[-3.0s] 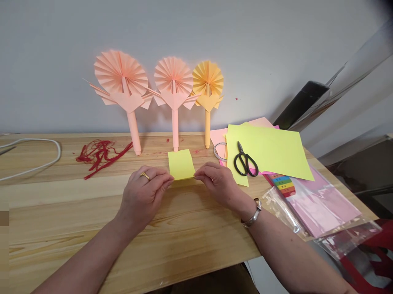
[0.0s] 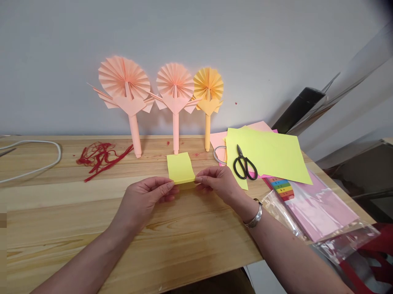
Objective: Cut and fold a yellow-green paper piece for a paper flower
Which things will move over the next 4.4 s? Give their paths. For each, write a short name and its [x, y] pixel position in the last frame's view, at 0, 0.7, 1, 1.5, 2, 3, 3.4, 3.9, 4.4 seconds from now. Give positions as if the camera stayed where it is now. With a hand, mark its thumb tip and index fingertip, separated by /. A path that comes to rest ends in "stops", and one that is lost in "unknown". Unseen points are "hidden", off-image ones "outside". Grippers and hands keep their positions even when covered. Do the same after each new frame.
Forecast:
left hand: [175, 184]/[173, 181] [175, 186]/[173, 187] [175, 185]/[173, 184] [176, 186]/[173, 187] [176, 189]/[173, 191] stops
right hand: [195, 178]/[197, 180] [197, 181]/[199, 183] [196, 181]/[199, 184] [196, 182]/[200, 185] [196, 184]/[199, 187] [197, 187]/[201, 190] [198, 189]/[202, 190] [196, 187]/[202, 188] [195, 186]/[202, 188]

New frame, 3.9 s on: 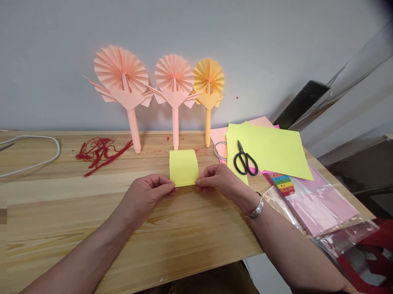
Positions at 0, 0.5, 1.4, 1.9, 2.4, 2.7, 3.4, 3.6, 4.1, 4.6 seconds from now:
small yellow-green paper piece: [184, 167] [184, 167] [183, 167] [183, 167] [185, 169] [186, 169] [181, 173] [179, 174] [179, 175] [178, 177]
left hand: [177, 184]/[173, 188] [177, 184]/[173, 187] [177, 184]/[174, 188] [177, 184]/[173, 188] [177, 184]/[173, 188] [177, 184]/[172, 187] [182, 190]/[183, 193] [184, 190]/[183, 195] [184, 192]/[180, 201] [185, 196]/[181, 206]
right hand: [196, 182]/[202, 184] [195, 181]/[202, 183] [196, 182]/[200, 183] [195, 180]/[198, 166] [195, 182]/[200, 184] [196, 182]/[201, 184] [190, 187]/[196, 189] [190, 188]/[195, 191] [190, 182]/[198, 187] [190, 182]/[195, 188]

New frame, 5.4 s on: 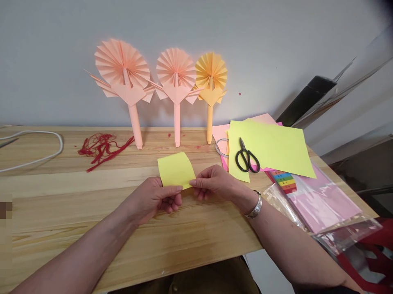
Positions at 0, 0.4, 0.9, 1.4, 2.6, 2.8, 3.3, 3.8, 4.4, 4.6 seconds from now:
left hand: [185, 188]/[181, 196] [185, 189]/[181, 198] [185, 189]/[180, 200] [186, 188]/[186, 192] [179, 184]/[179, 187] [179, 183]/[179, 185] [180, 183]/[178, 188] [179, 181]/[179, 186] [179, 183]/[179, 185] [180, 183]/[183, 184]
right hand: [188, 182]/[196, 193] [188, 183]/[197, 193] [188, 184]/[198, 192] [187, 185]/[197, 193] [191, 178]/[201, 187] [191, 178]/[201, 187] [192, 177]/[202, 186] [191, 176]/[203, 186] [191, 179]/[200, 188] [191, 180]/[200, 189]

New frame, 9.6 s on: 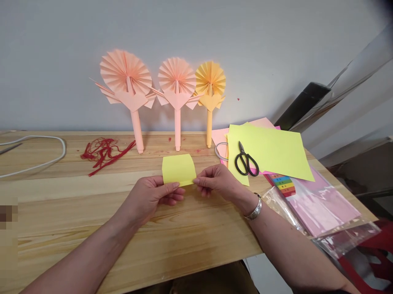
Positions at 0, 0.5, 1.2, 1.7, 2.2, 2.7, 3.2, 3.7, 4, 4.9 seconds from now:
left hand: [181, 184]/[181, 186] [178, 180]/[176, 172] [176, 178]/[171, 175] [177, 179]/[175, 173] [178, 183]/[176, 174] [177, 183]/[176, 175] [177, 181]/[175, 172] [174, 182]/[174, 174] [175, 181]/[175, 176] [175, 182]/[176, 178]
right hand: [191, 180]/[199, 188] [194, 176]/[199, 183] [194, 176]/[197, 173] [193, 178]/[191, 173] [195, 177]/[190, 172] [196, 176]/[191, 175] stops

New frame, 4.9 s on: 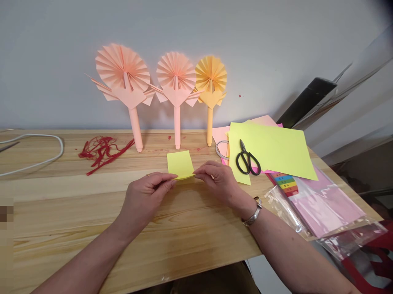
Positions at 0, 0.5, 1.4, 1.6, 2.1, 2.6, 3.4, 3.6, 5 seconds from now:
left hand: [174, 181]/[176, 178] [175, 181]/[177, 181] [176, 181]/[180, 180] [175, 182]/[181, 180] [177, 184]/[182, 180] [176, 184]/[181, 182] [178, 187]/[186, 185] [179, 187]/[186, 185] [175, 182]/[181, 179]
right hand: [198, 173]/[193, 176] [198, 173]/[193, 177] [198, 175]/[192, 180] [199, 175]/[192, 180] [197, 177]/[190, 182] [194, 183]/[189, 176] [190, 182]/[187, 186] [191, 182]/[188, 186] [198, 174]/[195, 179]

